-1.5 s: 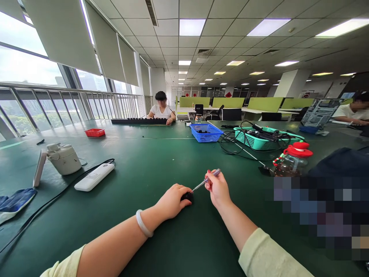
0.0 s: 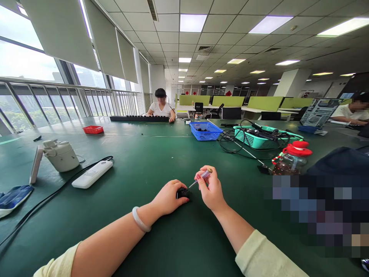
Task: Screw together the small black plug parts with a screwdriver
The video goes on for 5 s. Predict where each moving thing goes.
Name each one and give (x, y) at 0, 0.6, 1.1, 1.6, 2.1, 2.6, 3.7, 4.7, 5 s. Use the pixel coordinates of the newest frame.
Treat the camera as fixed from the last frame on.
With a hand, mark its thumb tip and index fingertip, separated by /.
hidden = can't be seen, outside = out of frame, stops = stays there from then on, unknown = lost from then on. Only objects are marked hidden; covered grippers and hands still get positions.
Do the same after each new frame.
right hand: (205, 174)/(209, 170) (211, 168)/(214, 168) (210, 168)/(214, 167) (209, 169)/(216, 163) (208, 169)/(214, 163) (209, 168)/(215, 163) (211, 167)/(213, 161) (212, 166)/(215, 155) (212, 166)/(214, 155)

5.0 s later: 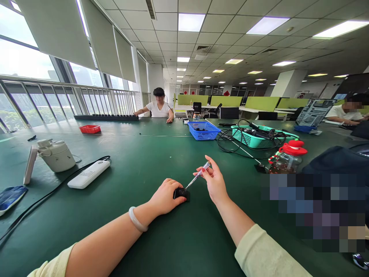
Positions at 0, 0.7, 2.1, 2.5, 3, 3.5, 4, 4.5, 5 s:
right hand: (209, 165)/(212, 155) (210, 167)/(213, 158) (209, 164)/(212, 159) (209, 165)/(211, 160) (206, 168)/(206, 161) (210, 165)/(212, 160) (211, 165)/(215, 160) (209, 165)/(212, 160) (210, 166)/(215, 165)

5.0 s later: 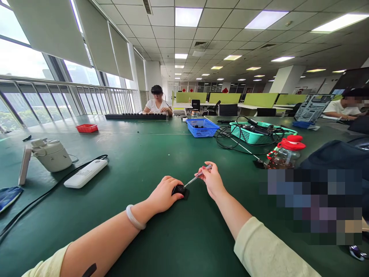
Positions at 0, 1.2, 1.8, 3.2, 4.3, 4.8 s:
small clear-handled screwdriver: (197, 176) (196, 176) (197, 177) (190, 177) stops
right hand: (208, 163)/(213, 162) (206, 165)/(210, 165) (208, 166)/(211, 166) (196, 174)/(194, 161) (197, 172)/(200, 163) (196, 173)/(198, 164)

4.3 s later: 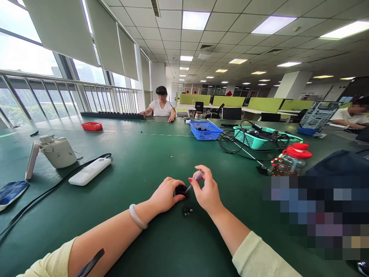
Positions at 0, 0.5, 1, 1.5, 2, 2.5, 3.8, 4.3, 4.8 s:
small clear-handled screwdriver: (193, 182) (193, 181) (196, 181) (191, 182) (194, 181) (186, 185) (206, 173) stops
black plug housing: (181, 191) (181, 191) (182, 191) (182, 191) (183, 192) (183, 194) (182, 192) (183, 196) (183, 198)
left hand: (193, 195)/(194, 185) (193, 195)/(194, 184) (192, 195)/(194, 184) (193, 195)/(195, 185) (193, 195)/(195, 185) (191, 195)/(192, 190) (183, 182)/(189, 176) (200, 206)/(198, 182) (201, 199)/(198, 194)
right hand: (201, 175)/(204, 166) (199, 176)/(202, 167) (205, 176)/(203, 167) (201, 178)/(196, 170) (205, 176)/(203, 165) (197, 183)/(190, 176) (219, 169)/(224, 161) (219, 167)/(223, 159) (219, 166)/(223, 158)

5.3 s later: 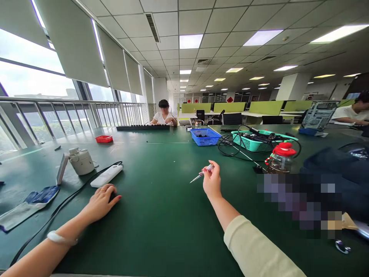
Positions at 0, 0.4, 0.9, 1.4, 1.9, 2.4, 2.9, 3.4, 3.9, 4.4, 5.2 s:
black plug housing: (112, 197) (102, 192) (100, 196) (99, 194) (100, 194) (100, 194) (100, 193) (100, 193) (100, 193) (106, 189) (129, 190)
left hand: (130, 193)/(127, 193) (120, 187)/(116, 189) (116, 195)/(117, 186) (117, 196)/(117, 191) (111, 187)/(110, 182) unknown
right hand: (214, 167)/(217, 160) (211, 167)/(214, 161) (207, 169)/(209, 161) (208, 169)/(210, 161) (208, 169)/(210, 161) (209, 169)/(211, 161) (209, 169)/(211, 161) (209, 169)/(210, 161) (208, 169)/(209, 161) (209, 169)/(210, 161) (205, 169)/(208, 161)

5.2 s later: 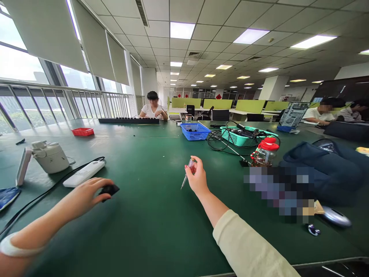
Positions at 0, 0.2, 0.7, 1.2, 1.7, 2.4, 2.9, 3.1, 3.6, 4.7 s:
black plug housing: (110, 191) (151, 192) (175, 188) stops
left hand: (123, 189)/(123, 183) (162, 192)/(165, 185) (183, 189)/(187, 182) stops
right hand: (195, 164)/(198, 156) (192, 166)/(195, 160) (193, 165)/(199, 171) (193, 163)/(196, 173) (191, 165)/(196, 175) (194, 159)/(201, 171) (190, 163)/(196, 173) (187, 164)/(194, 174) (196, 157)/(200, 170) (197, 162)/(203, 163)

